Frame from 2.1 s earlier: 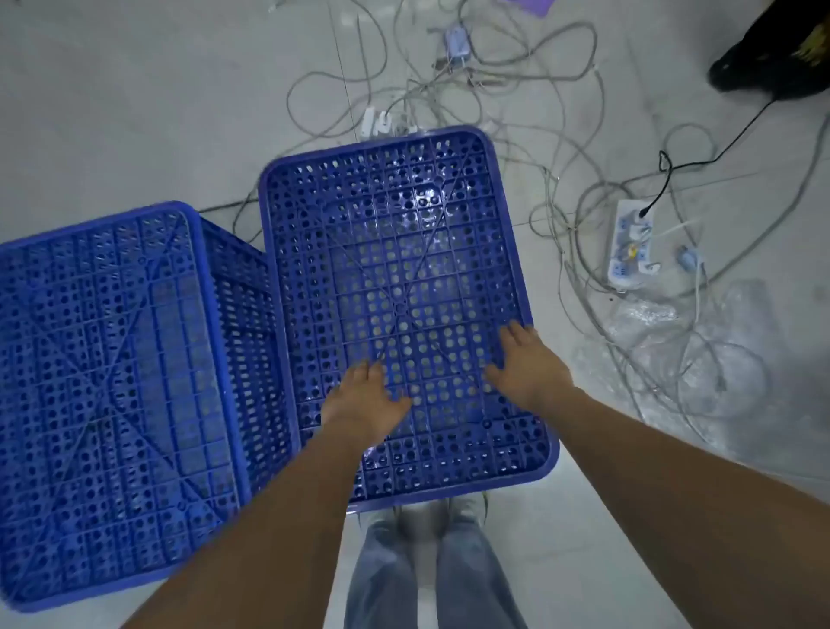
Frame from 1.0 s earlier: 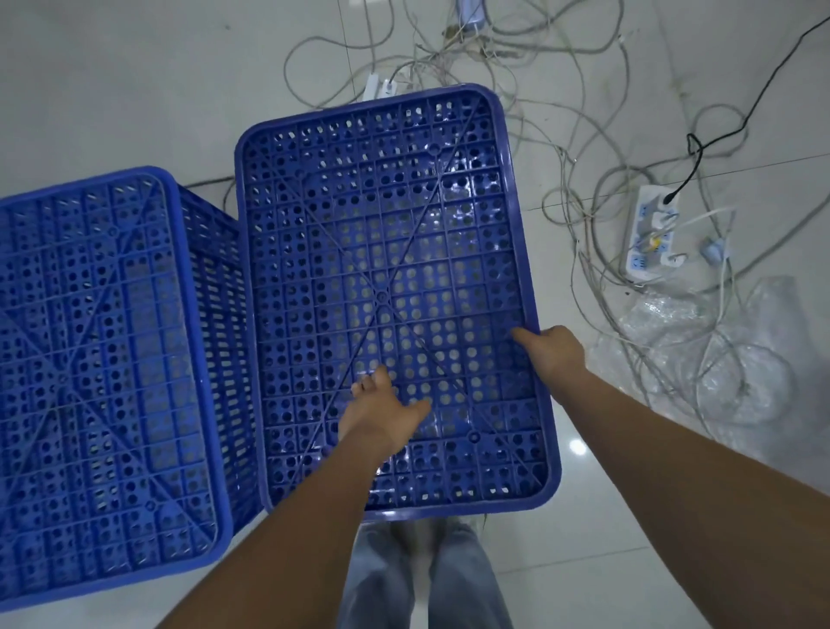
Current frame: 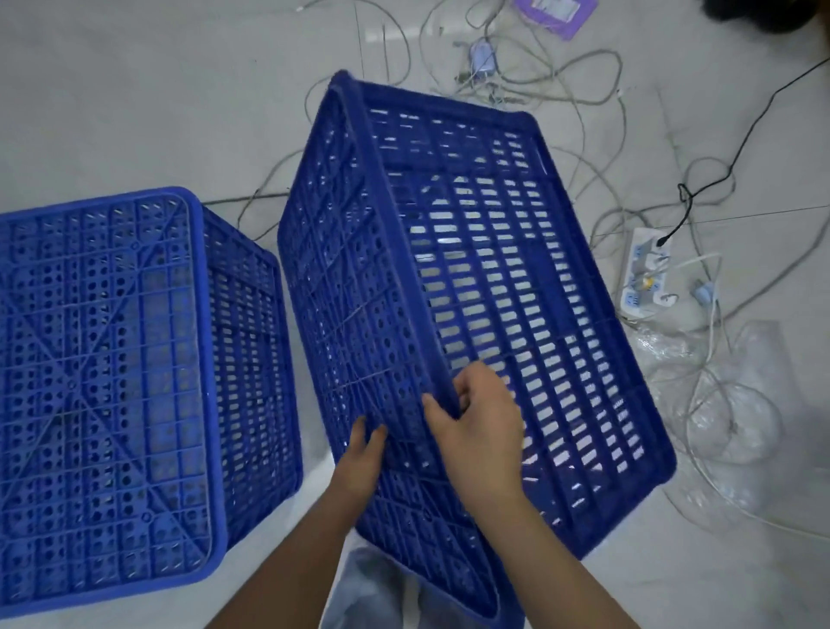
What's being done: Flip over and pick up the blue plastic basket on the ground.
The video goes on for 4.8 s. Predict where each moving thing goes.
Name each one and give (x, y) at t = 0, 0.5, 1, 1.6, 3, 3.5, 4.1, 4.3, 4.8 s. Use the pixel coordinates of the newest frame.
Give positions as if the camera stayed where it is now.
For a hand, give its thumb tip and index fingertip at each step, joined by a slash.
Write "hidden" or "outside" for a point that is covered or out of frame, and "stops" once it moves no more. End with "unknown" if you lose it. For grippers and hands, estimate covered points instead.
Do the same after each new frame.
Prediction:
dark blue perforated plastic basket: (460, 337) (441, 353) (433, 349) (443, 356) (445, 365) (443, 366) (435, 380) (431, 388) (439, 355)
left hand: (383, 420)/(362, 406) (349, 431)/(370, 427) (326, 383)/(335, 388) (322, 383)/(315, 391) (311, 377)/(302, 397) (344, 422)/(311, 407) (344, 404)/(352, 454) (340, 402)/(333, 447) (347, 358)/(365, 374)
right hand: (424, 389)/(454, 410) (360, 516)/(369, 487) (483, 347)/(493, 334) (569, 328)/(581, 362) (576, 344)/(582, 376) (577, 347)/(580, 372) (567, 379)/(580, 419) (553, 401)/(572, 451) (418, 462)/(429, 469)

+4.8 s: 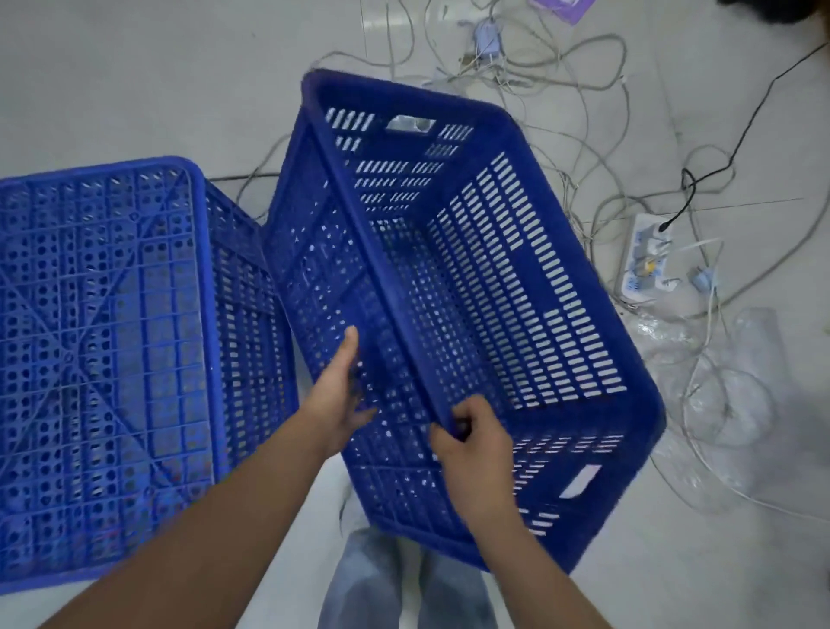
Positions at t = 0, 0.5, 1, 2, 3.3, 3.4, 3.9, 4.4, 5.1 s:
dark blue perforated plastic basket: (454, 324) (412, 334) (405, 341) (413, 338) (446, 365) (447, 365) (445, 366) (449, 365) (459, 391)
left hand: (360, 326)/(375, 346) (329, 397)/(320, 385) (298, 400)/(289, 396) (296, 390)/(294, 385) (444, 505)/(451, 515) (433, 509)/(442, 534) (258, 353)/(221, 369) (272, 346)/(237, 358) (51, 308)/(24, 328)
right hand: (433, 430)/(445, 435) (328, 473)/(329, 466) (519, 356)/(528, 323) (557, 350)/(584, 301) (499, 260)/(515, 213) (501, 262)/(513, 216) (580, 324)/(593, 310) (618, 351)/(653, 348) outside

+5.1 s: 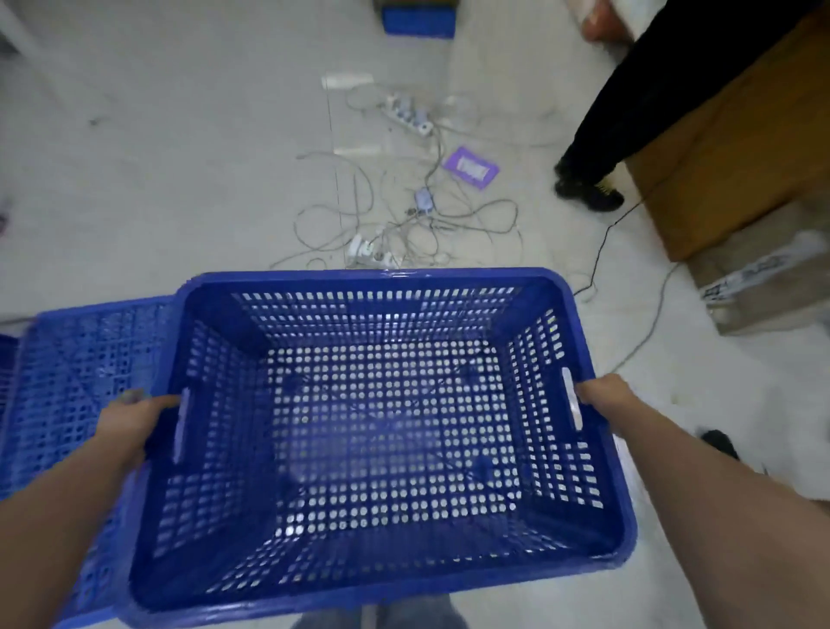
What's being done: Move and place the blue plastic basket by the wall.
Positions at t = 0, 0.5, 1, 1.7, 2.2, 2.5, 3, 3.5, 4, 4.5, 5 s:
dark blue perforated plastic basket: (383, 434) (165, 378) hidden hidden hidden hidden hidden hidden hidden hidden outside
left hand: (179, 399)/(166, 410) outside unknown
right hand: (577, 396)/(583, 398) (780, 106)/(781, 125) unknown

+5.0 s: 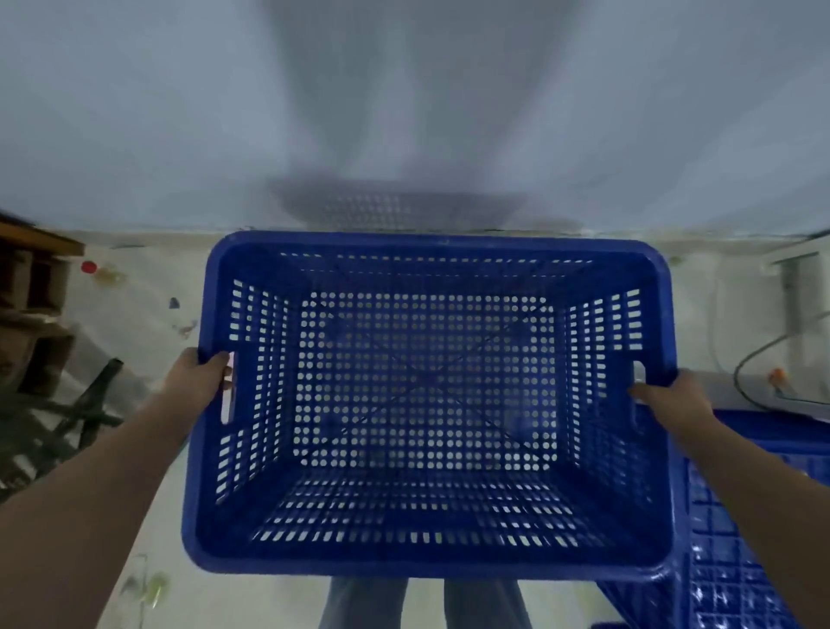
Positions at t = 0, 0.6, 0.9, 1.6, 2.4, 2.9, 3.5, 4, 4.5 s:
dark blue perforated plastic basket: (428, 396) (431, 356) (427, 352) (427, 323) (565, 413) hidden hidden hidden hidden
left hand: (222, 351)/(219, 357) (267, 320)/(258, 327) (275, 309)/(263, 317) (281, 285)/(269, 290) outside unknown
right hand: (628, 390)/(655, 383) (596, 353)/(612, 354) (590, 351)/(599, 350) (591, 306)/(596, 297) outside unknown

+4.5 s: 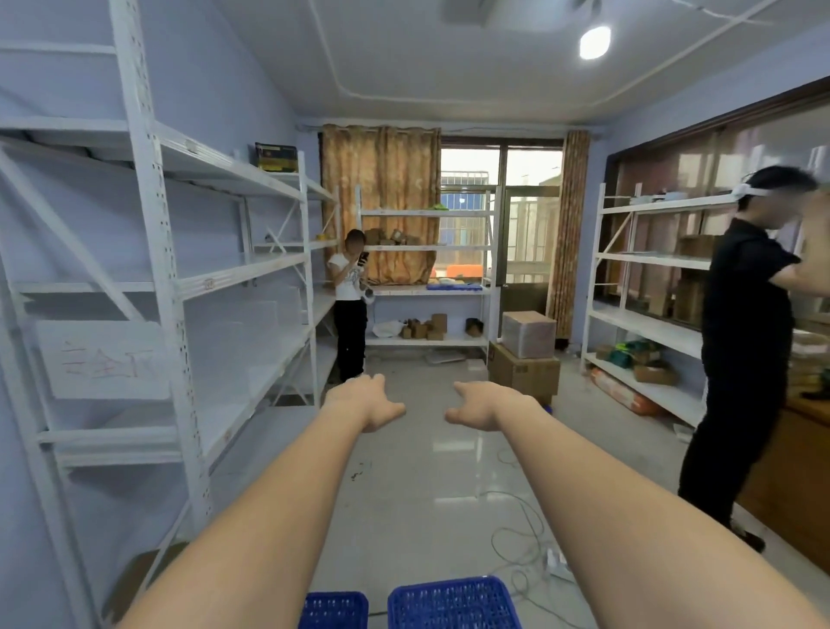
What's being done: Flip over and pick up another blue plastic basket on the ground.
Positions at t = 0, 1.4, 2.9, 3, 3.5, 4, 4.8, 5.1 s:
bright blue perforated plastic basket: (451, 607) (451, 607) outside outside outside outside outside outside
left hand: (402, 403)/(379, 384) (466, 498)/(447, 485) outside outside outside outside outside outside
right hand: (445, 412)/(455, 379) (489, 496)/(493, 487) outside outside outside outside outside outside

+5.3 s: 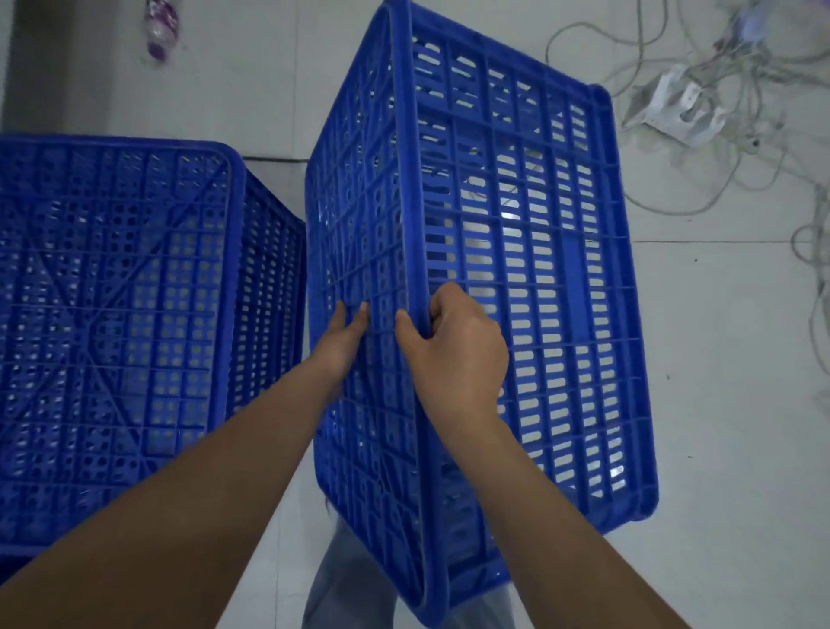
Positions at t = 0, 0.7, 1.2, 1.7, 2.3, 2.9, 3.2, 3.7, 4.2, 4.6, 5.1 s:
bright blue perforated plastic basket: (473, 311) (539, 320) (539, 324) (541, 330) (541, 340) (501, 341) (485, 354) (520, 324) (538, 320) (541, 321) (526, 330)
left hand: (368, 300)/(338, 299) (410, 331)/(430, 338) (411, 329)/(409, 323) (418, 385)/(394, 348) (380, 386)/(378, 354) (360, 358)/(349, 372) (335, 279)/(357, 293) (402, 322)/(406, 312) (418, 341)/(417, 338) (424, 334)/(413, 311) (422, 396)/(405, 366)
right hand: (397, 306)/(431, 328) (412, 353)/(421, 358) (469, 335)/(473, 338) (654, 321)/(644, 335) (662, 344)/(707, 385) (498, 396)/(528, 406) (394, 425)/(412, 415) (416, 414)/(427, 400) (429, 418)/(443, 398) (430, 426)/(441, 383) (461, 471)/(458, 425)

